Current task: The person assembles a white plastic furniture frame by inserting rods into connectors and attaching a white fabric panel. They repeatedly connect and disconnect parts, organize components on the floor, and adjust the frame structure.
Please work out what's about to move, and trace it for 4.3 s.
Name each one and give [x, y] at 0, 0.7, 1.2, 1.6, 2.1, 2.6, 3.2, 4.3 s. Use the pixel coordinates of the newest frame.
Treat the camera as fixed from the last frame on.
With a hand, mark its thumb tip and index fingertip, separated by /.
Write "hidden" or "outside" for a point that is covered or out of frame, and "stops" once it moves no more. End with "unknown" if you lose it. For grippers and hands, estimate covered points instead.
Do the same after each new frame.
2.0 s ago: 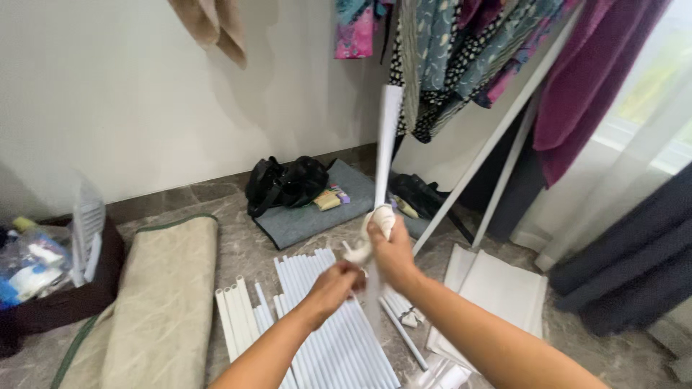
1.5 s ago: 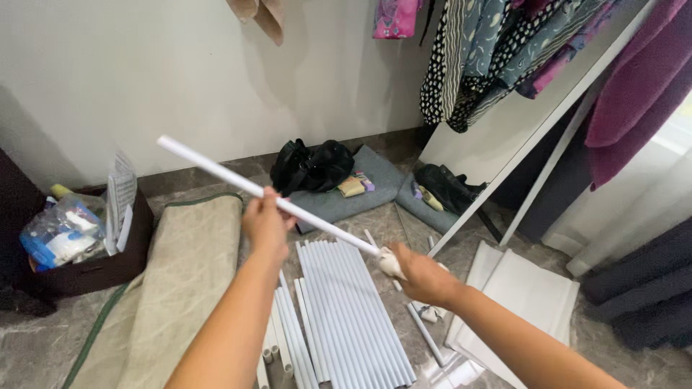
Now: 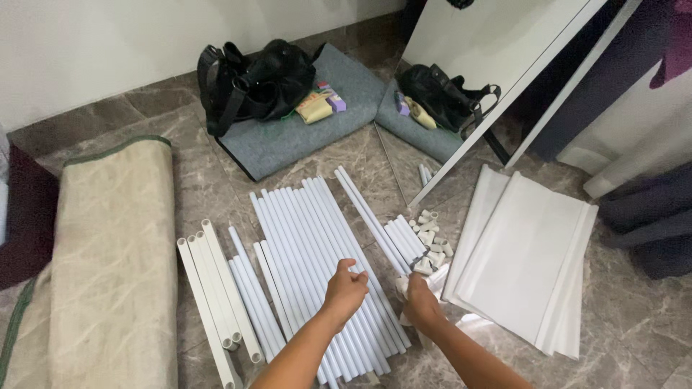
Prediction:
cream wiping cloth: [404, 292] [423, 307] [396, 318] [400, 326] [387, 321] [355, 228] [373, 226] [372, 275]
long white rod: [381, 238] [380, 249] [391, 247] stops
long white rod: [364, 259] [364, 259] [364, 259] [361, 251] [329, 208] [337, 207] [349, 219] [163, 186]
left hand: [365, 273]/[353, 263] [364, 277]/[352, 269] [359, 280]/[347, 272] [359, 281]/[349, 275] [339, 229]/[339, 222] [321, 258]/[330, 247] [310, 274]/[320, 297] [21, 175]/[57, 187]
right hand: [412, 300]/[412, 279] [425, 292]/[427, 279] [393, 303]/[398, 290] [389, 313]/[399, 300] [375, 307]/[383, 285] [373, 165]/[368, 164] [404, 166]/[401, 160] [404, 286]/[375, 245]

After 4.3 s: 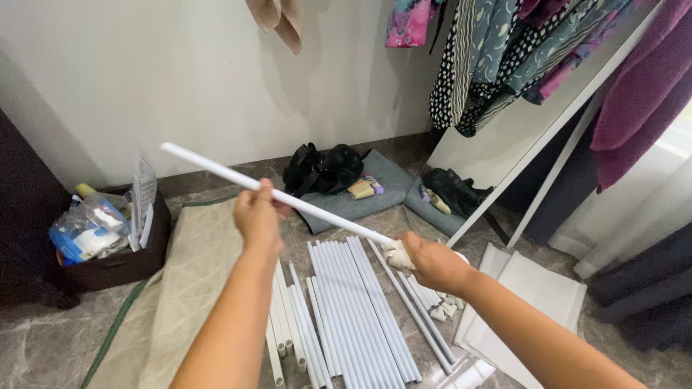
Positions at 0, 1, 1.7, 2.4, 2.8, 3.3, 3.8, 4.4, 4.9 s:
cream wiping cloth: [400, 256] [418, 314] [416, 336] [403, 333] [406, 329] [416, 264] [460, 195] [458, 185] [379, 236]
long white rod: [294, 202] [396, 236] [402, 255] [422, 303] stops
long white rod: [386, 306] [386, 306] [386, 306] [386, 306] [384, 298] [372, 229] [398, 237] [392, 238] [377, 222]
left hand: [264, 180]/[270, 188] [368, 249]/[354, 248] [382, 285]/[370, 282] [376, 290]/[364, 289] [375, 291]/[365, 290] [379, 230]/[379, 223] [388, 242]/[380, 264] [383, 241]/[381, 265] [360, 193]/[371, 201]
right hand: [417, 262]/[402, 239] [417, 318]/[425, 305] [423, 336]/[425, 329] [400, 336]/[411, 328] [402, 334]/[414, 327] [410, 258]/[418, 256] [478, 163]/[475, 164] [479, 150]/[473, 156] [384, 247]/[387, 224]

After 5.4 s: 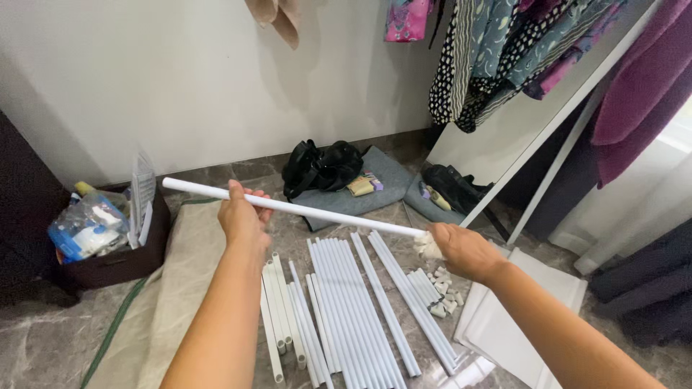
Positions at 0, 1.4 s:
cream wiping cloth: [429, 246] [432, 337]
long white rod: [308, 212] [402, 274]
left hand: [232, 182]/[248, 191] [389, 302]/[380, 294]
right hand: [444, 245]/[433, 231] [443, 347]/[444, 335]

